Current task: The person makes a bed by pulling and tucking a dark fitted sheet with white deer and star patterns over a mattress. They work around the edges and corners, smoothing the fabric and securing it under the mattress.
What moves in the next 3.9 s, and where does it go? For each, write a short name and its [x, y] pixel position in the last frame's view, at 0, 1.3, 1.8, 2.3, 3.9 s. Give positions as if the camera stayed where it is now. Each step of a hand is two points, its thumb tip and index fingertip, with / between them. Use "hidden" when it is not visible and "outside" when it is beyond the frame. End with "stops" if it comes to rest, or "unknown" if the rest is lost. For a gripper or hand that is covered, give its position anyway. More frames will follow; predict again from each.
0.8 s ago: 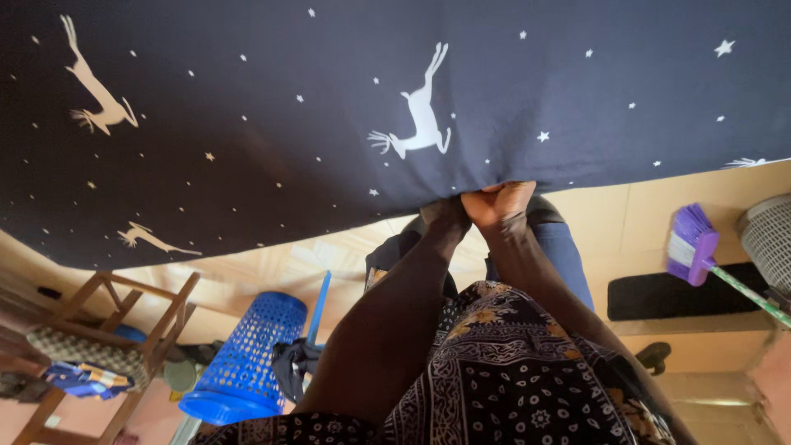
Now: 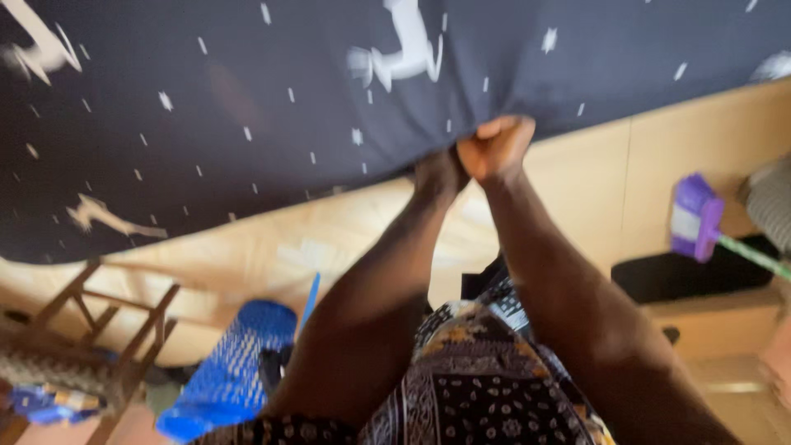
dark fitted sheet with white deer and stars: [358, 87] hidden [365, 91] [383, 52] [443, 111]
left hand: [465, 138]/[458, 128] [535, 206]/[522, 169] [610, 65]/outside [617, 73]/outside unknown

